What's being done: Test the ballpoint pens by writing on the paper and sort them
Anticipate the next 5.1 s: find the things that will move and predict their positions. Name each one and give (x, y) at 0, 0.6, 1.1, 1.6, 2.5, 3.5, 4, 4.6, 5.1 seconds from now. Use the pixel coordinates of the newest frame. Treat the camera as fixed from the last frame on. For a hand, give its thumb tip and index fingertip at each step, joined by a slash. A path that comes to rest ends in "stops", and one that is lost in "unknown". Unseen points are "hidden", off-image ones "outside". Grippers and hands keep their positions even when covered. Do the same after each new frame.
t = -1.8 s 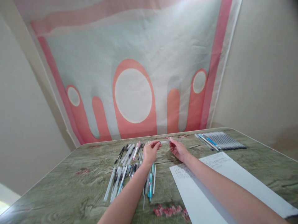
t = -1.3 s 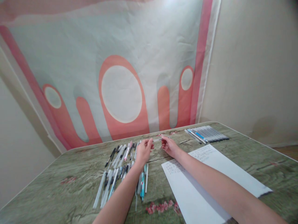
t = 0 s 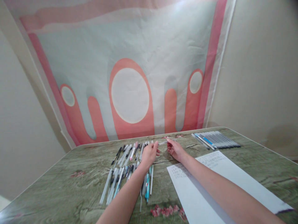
clear ballpoint pen: (162, 142) (163, 143) (164, 143) (164, 143) (172, 137) (223, 152) stops
white sheet of paper: (222, 189) (222, 189) (222, 189) (222, 189) (222, 189) (207, 185) stops
left hand: (158, 144)/(159, 147) (161, 148)/(158, 144) (160, 147)/(160, 148) (159, 145)/(160, 151) (169, 148)/(167, 149) (204, 203)/(199, 189) (205, 204)/(197, 192) stops
right hand: (168, 139)/(169, 143) (168, 140)/(169, 143) (168, 140)/(170, 143) (168, 140)/(169, 143) (171, 135)/(168, 130) (214, 154)/(217, 159) stops

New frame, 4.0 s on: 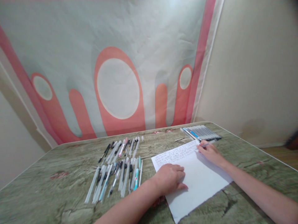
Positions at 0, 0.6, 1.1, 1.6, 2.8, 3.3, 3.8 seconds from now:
clear ballpoint pen: (205, 145) (206, 145) (206, 145) (206, 145) (192, 144) (173, 138) (172, 139)
white sheet of paper: (192, 177) (192, 177) (192, 177) (192, 177) (197, 183) (195, 179) (195, 179)
left hand: (189, 192)/(182, 182) (190, 193)/(183, 183) (189, 192)/(183, 183) (189, 192)/(183, 183) (191, 200)/(186, 190) (145, 142)/(146, 139) (145, 138)/(145, 138)
right hand: (198, 146)/(201, 150) (198, 147)/(200, 150) (198, 147)/(201, 150) (199, 147)/(201, 150) (186, 144)/(184, 144) (167, 138)/(168, 139) (169, 138)/(169, 139)

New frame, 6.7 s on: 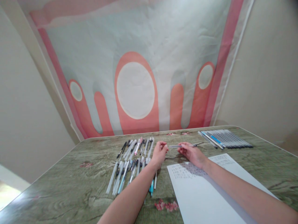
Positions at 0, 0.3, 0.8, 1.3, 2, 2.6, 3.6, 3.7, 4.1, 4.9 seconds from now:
clear ballpoint pen: (182, 146) (181, 146) (181, 146) (181, 147) (181, 146) (182, 145) (178, 145) (178, 145) (178, 145) (175, 145)
left hand: (167, 146)/(166, 145) (167, 146)/(166, 145) (168, 146)/(166, 145) (168, 146)/(167, 145) (168, 146)/(167, 145) (157, 144)/(159, 141) (165, 145)/(163, 141) (166, 145)/(162, 141) (168, 145)/(164, 142) (163, 139)/(164, 137)

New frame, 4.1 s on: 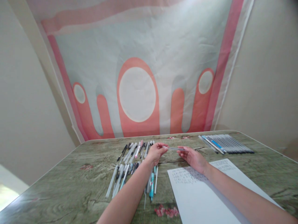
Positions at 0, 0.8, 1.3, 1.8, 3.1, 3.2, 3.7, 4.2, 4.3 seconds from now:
clear ballpoint pen: (178, 149) (175, 149) (173, 156) (173, 160) (203, 141) stops
left hand: (168, 149)/(165, 146) (164, 143)/(165, 141) (161, 141)/(168, 142) (163, 143)/(165, 146) (210, 207)/(206, 195) (211, 214)/(203, 196) (209, 216)/(201, 194) (197, 187)/(193, 177) (181, 170)/(178, 165)
right hand: (184, 148)/(180, 147) (182, 149)/(175, 146) (176, 166)/(170, 155) (176, 169)/(168, 158) (210, 147)/(207, 149) (211, 147)/(209, 150) (215, 148)/(213, 150) (204, 146)/(206, 149) (201, 146)/(204, 149)

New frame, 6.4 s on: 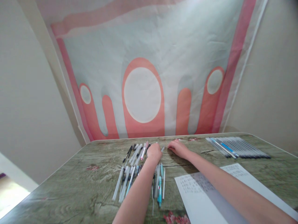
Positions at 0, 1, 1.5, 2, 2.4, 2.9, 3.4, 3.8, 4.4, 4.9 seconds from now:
translucent pen barrel: (162, 150) (163, 150) (173, 142) (162, 142) (155, 142) (156, 142) (158, 142) (161, 142) (173, 146) (171, 147)
thin ink refill: hidden hidden (175, 138) (177, 144) (171, 147) (171, 148) (172, 147) (178, 143) (182, 142) hidden
small black pen tip: hidden (180, 156) (180, 156) (180, 156) (180, 156) (180, 156) (180, 156) (180, 156) (180, 156) (182, 151)
left hand: (160, 152)/(159, 151) (160, 153)/(161, 152) (176, 145)/(176, 145) unknown
right hand: (170, 148)/(168, 150) (181, 154)/(176, 153) (182, 153)/(178, 147) (182, 156)/(176, 152) (182, 160)/(175, 155) (181, 161)/(174, 156) (182, 159)/(176, 153) (190, 147)/(184, 143) (186, 147)/(181, 141) (179, 157)/(177, 156)

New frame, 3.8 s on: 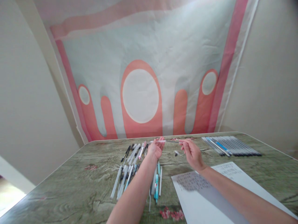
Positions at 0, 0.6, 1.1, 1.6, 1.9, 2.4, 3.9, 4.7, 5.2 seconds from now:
translucent pen barrel: (158, 141) (169, 145) (167, 146) (167, 146) (168, 146) stops
small black pen tip: (176, 155) (176, 155) (178, 149) (179, 143) (178, 145) stops
left hand: (156, 140)/(158, 139) (166, 145)/(168, 145) (163, 145)/(166, 145) (165, 146)/(168, 146) (166, 145)/(168, 146) (167, 145)/(169, 146) (167, 143)/(168, 145) stops
right hand: (185, 145)/(179, 142) (182, 145)/(177, 140) (176, 155)/(173, 155) (182, 145)/(179, 143) (181, 146)/(177, 143) (181, 146)/(177, 144) (181, 146)/(179, 150) (180, 148)/(178, 147) (183, 144)/(181, 151)

